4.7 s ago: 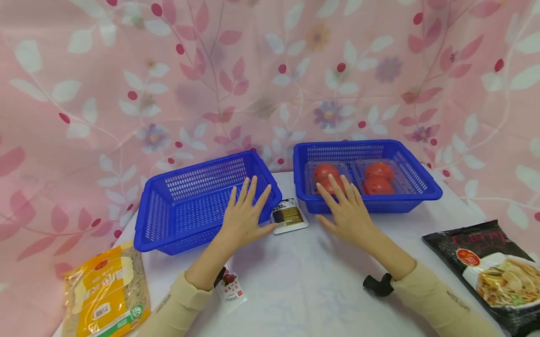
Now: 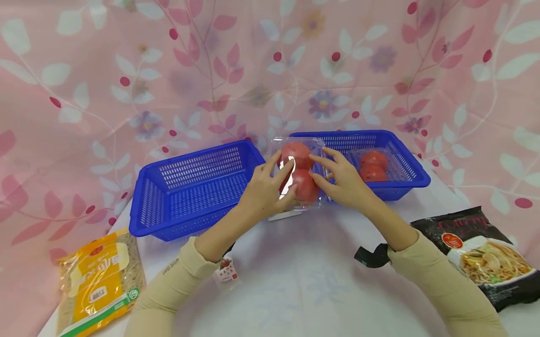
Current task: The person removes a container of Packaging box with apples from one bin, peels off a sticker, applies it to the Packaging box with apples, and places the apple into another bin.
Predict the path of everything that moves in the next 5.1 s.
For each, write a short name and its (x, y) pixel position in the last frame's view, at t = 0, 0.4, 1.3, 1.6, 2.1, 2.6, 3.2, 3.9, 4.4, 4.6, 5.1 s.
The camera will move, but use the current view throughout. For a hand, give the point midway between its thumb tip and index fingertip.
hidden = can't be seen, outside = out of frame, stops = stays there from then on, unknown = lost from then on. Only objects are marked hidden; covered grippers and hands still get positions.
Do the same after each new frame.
clear plastic box of red apples: (298, 173) (288, 199) (283, 251) stops
left hand: (293, 174) (281, 207) (276, 268) (276, 268) (274, 269) (256, 270) (216, 245) (222, 261) (211, 253) stops
right hand: (310, 167) (302, 196) (294, 248) (294, 248) (293, 245) (290, 240) (253, 236) (233, 259) unknown

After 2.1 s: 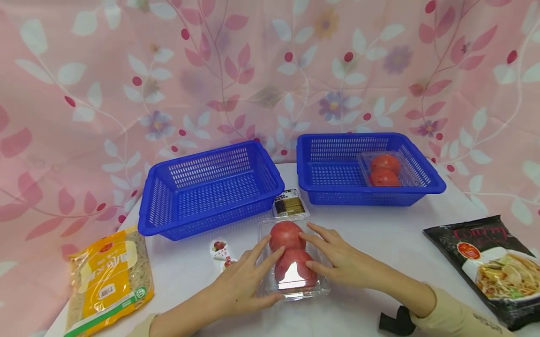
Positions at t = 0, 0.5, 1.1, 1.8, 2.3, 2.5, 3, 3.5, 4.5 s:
white sticker with apple picture: (220, 249) (220, 249) (220, 249) (224, 257) (222, 253) (221, 252) (223, 256) (230, 254) (264, 236)
sticker backing strip with apple label: (225, 261) (225, 261) (225, 261) (233, 270) (237, 271) (236, 271) (238, 271) (244, 273) (261, 253)
left hand: (281, 273) (262, 274) (222, 247) (228, 263) (218, 254) (218, 254) (217, 257) (221, 259) (259, 237)
right hand: (301, 250) (298, 245) (260, 240) (240, 262) unknown

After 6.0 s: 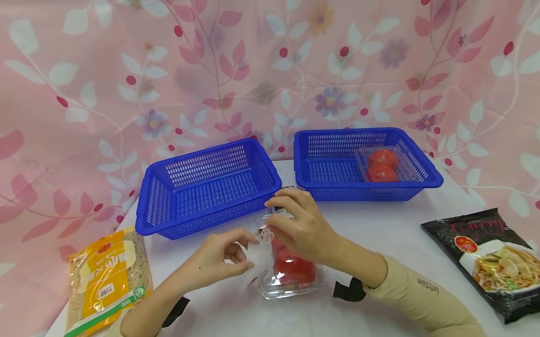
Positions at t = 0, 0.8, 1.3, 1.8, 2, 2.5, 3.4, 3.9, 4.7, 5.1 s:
white sticker with apple picture: (266, 234) (281, 227) (290, 225) (289, 233) (290, 235) (290, 240) stops
sticker backing strip with apple label: (256, 259) (225, 279) (213, 271) stops
left hand: (253, 257) (219, 261) (231, 243) (260, 235) (267, 238) (278, 249) (283, 257) (282, 265) (277, 274) (276, 274)
right hand: (264, 226) (282, 218) (295, 216) (290, 224) (290, 228) (290, 233) (292, 232) (287, 231) (286, 244) (287, 246)

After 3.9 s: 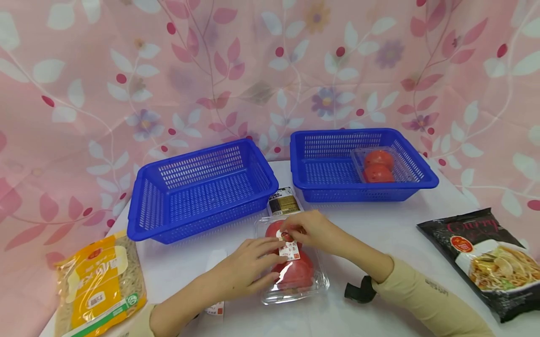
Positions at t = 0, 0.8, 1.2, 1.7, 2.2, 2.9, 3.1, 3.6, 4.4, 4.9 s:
clear plastic box of red apples: (291, 259) (291, 259) (291, 259) (288, 258) (287, 257) (288, 255) (287, 256) (282, 237) (257, 192) (221, 168)
white sticker with apple picture: (288, 246) (285, 246) (286, 245) (288, 246) (287, 245) (288, 242) (287, 242) (283, 224) (258, 178) (221, 155)
left hand: (280, 269) (276, 278) (275, 279) (281, 266) (287, 275) (289, 272) (289, 271) (285, 257) (259, 213) (218, 183)
right hand: (285, 233) (284, 247) (285, 249) (287, 259) (287, 269) (285, 266) (282, 266) (279, 254) (252, 207) (214, 176)

